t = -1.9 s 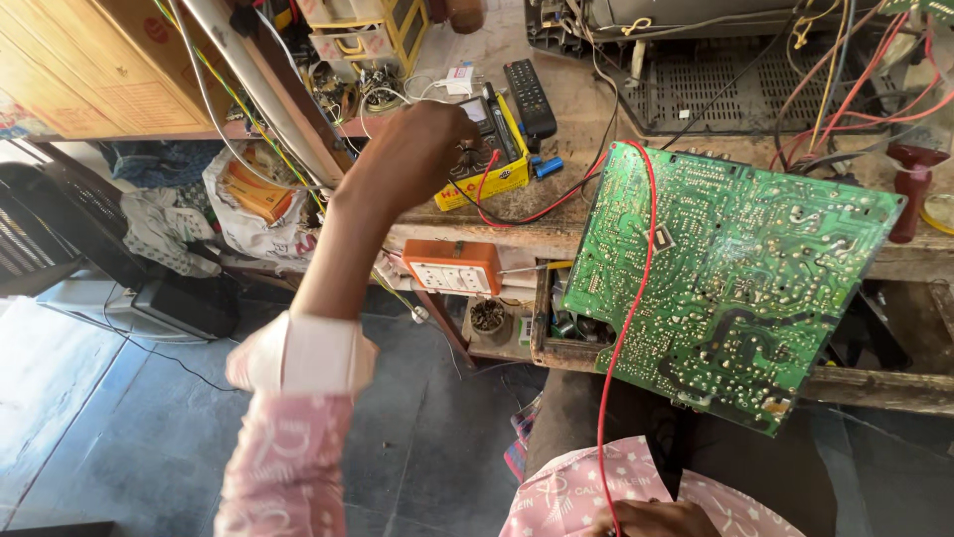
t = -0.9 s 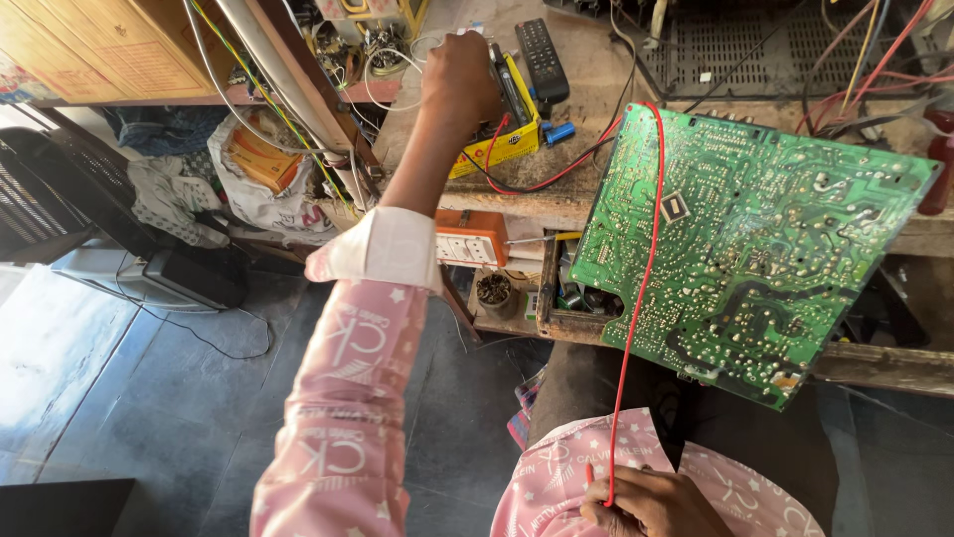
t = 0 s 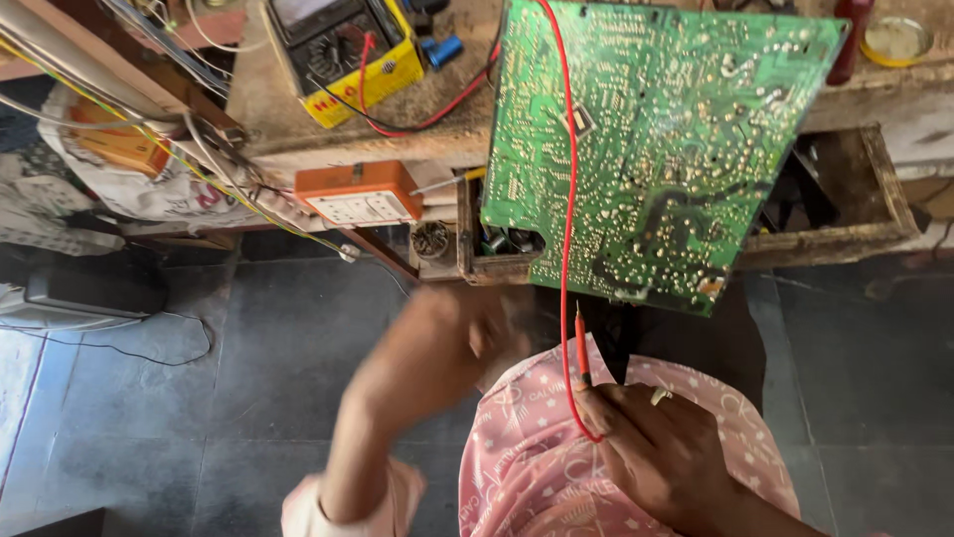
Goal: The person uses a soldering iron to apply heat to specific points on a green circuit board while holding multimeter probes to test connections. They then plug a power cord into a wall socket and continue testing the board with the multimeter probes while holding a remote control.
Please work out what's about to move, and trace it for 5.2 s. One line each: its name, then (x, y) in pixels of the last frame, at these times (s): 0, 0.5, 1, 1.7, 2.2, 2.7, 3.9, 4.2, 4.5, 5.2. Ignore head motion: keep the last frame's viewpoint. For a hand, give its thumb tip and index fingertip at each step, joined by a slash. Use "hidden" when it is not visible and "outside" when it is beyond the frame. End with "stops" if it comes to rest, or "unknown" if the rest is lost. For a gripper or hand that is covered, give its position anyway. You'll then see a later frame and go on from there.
red multimeter probe: (583, 355) (574, 371) (602, 367) hidden hidden (628, 354) (630, 340) (630, 339) (630, 335) (628, 328)
left hand: (515, 341)/(519, 317) (588, 378)/(600, 342) (603, 407)/(602, 344) (605, 327)/(599, 306) (595, 347)/(605, 330) (582, 347)/(585, 330) (595, 296)/(607, 285) stops
right hand: (604, 421)/(588, 387) (580, 418)/(579, 392) (614, 372)/(606, 383) unknown

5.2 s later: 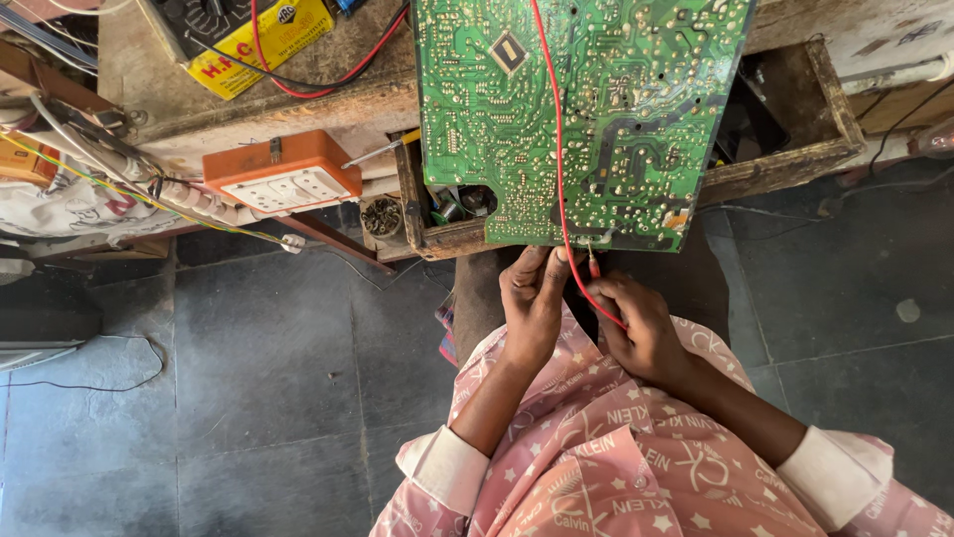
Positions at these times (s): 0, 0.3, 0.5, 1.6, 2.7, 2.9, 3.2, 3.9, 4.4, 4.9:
red multimeter probe: (601, 285) (605, 283) (591, 301) (607, 292) (612, 278) stops
left hand: (567, 251)/(579, 244) (565, 252)/(577, 248) (562, 253)/(573, 251) (577, 252)/(578, 244) (574, 255)/(578, 242) (575, 255)/(579, 241) (577, 254)/(580, 241) (577, 255)/(578, 239) (590, 259)/(571, 264) (586, 239)/(570, 280)
right hand: (603, 310)/(591, 287) (612, 309)/(594, 286) (596, 319)/(583, 305) (601, 303)/(594, 294) (618, 299)/(595, 275) (616, 297)/(598, 272) (620, 286)/(597, 262) (627, 291)/(603, 270) (613, 276)/(596, 259) (613, 284)/(598, 262)

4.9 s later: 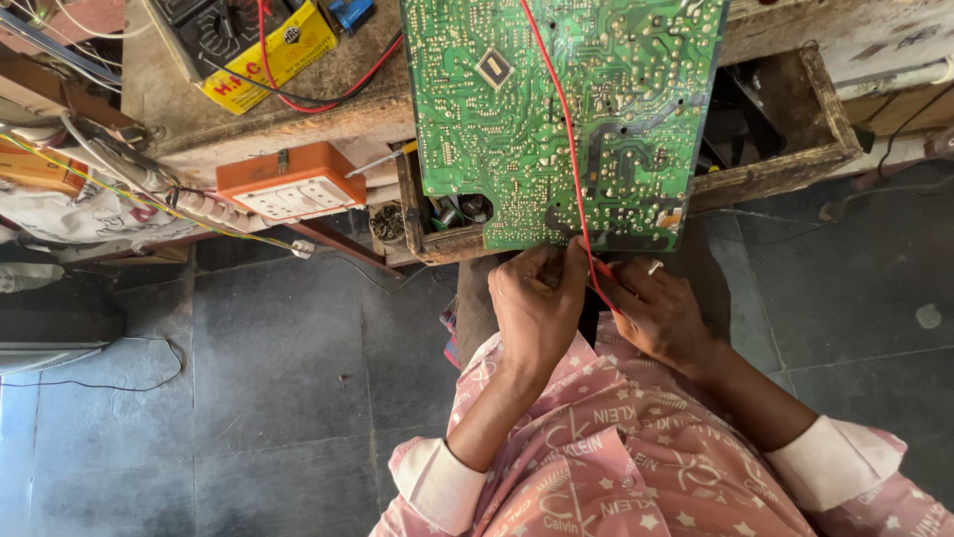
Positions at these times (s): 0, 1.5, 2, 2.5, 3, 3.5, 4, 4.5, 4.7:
red multimeter probe: (607, 274) (600, 281) (601, 241) (585, 231) (585, 234) (618, 279) (624, 275) (617, 284) (609, 289)
left hand: (577, 242)/(563, 282) (563, 244)/(575, 257) (554, 243)/(574, 260) (551, 243)/(567, 252) (554, 242)/(569, 255) (557, 241)/(571, 253) (577, 245)/(591, 261) (579, 252)/(592, 263) (576, 254)/(591, 263)
right hand: (609, 286)/(593, 265) (585, 293)/(581, 278) (571, 253)/(577, 239) (574, 261)/(565, 240) (572, 261)/(571, 248) (580, 291)/(596, 282) (581, 305)/(604, 281) (585, 315)/(599, 293) (586, 321)/(592, 299)

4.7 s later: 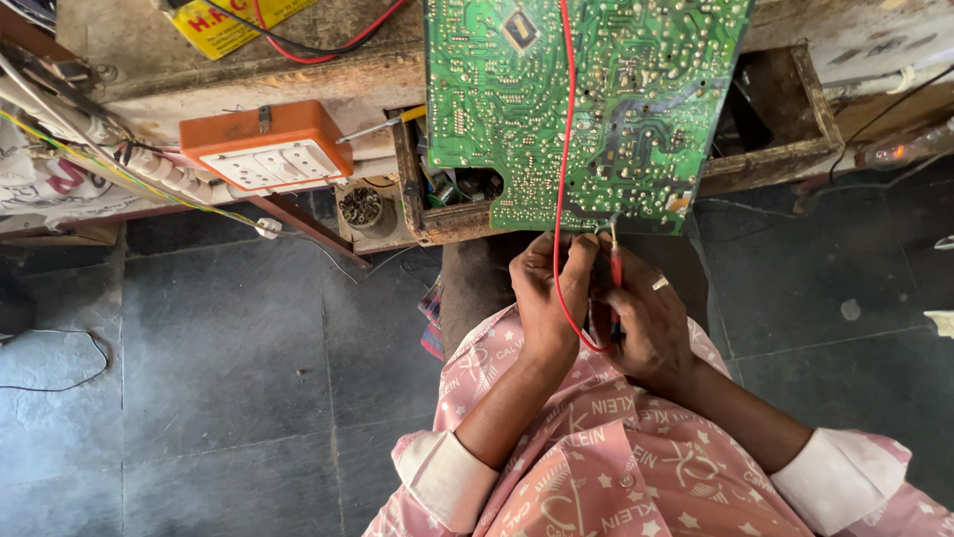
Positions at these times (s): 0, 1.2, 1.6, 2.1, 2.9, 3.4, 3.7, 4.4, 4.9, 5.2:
red multimeter probe: (616, 274) (641, 290) (629, 298) stops
left hand: (586, 237)/(600, 248) (464, 212)/(464, 206) (553, 273)/(556, 277) (568, 274)/(573, 235) (575, 284)/(581, 245) stops
right hand: (589, 307)/(601, 284) (626, 282)/(631, 244) (606, 268)/(612, 248) (605, 262)/(608, 242) (608, 266)/(611, 243) (604, 271)/(610, 243) (605, 269)/(609, 243) (607, 265)/(610, 241) (606, 266)/(608, 238) (603, 273)/(604, 242)

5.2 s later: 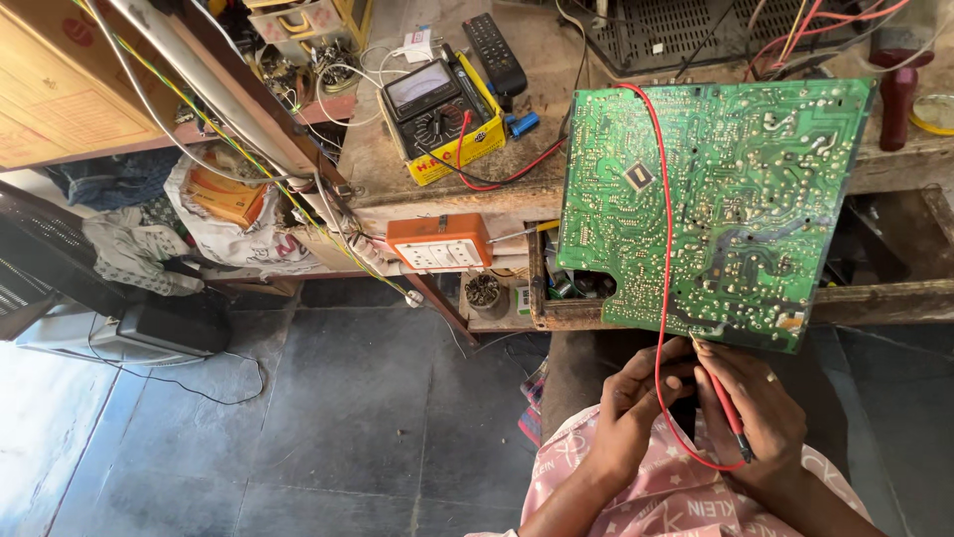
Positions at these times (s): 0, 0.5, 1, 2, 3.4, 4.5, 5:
red multimeter probe: (723, 398) (725, 400) (727, 399) (731, 405) (740, 407) (758, 425) (750, 435)
black remote control: (493, 55) (493, 55) (493, 55) (493, 55) (493, 55) (493, 55) (506, 71)
left hand: (676, 380)/(682, 342) (676, 381)/(682, 344) (675, 381)/(681, 341) (679, 386)/(687, 348) (685, 383)/(691, 346) (503, 14)/outside (496, 52)/(475, 14)
right hand: (700, 376)/(700, 346) (705, 374)/(704, 347) (704, 373)/(704, 344) (705, 380)/(707, 349) (716, 382)/(716, 351) (728, 392)/(735, 368) (719, 407)/(734, 377)

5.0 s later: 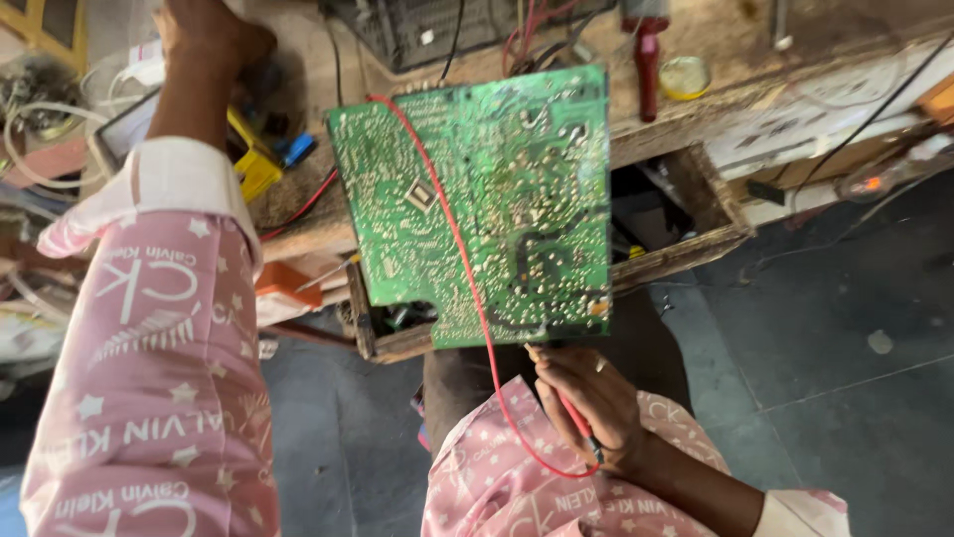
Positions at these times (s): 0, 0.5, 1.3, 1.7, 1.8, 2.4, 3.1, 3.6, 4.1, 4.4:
red multimeter probe: (571, 409) (563, 400) (556, 392) (554, 395) stops
black remote control: (262, 72) (332, 214) (448, 454) (480, 449) (479, 446) (486, 447) (488, 441) (482, 450) stops
right hand: (547, 385)/(545, 360) (538, 373)/(540, 358) (534, 364)/(530, 348) (530, 364)/(526, 346) (525, 366)/(522, 346) (523, 365)/(521, 344) (523, 366)/(520, 344) (529, 371)/(526, 354) (530, 368)/(525, 353) (529, 366)/(523, 346)

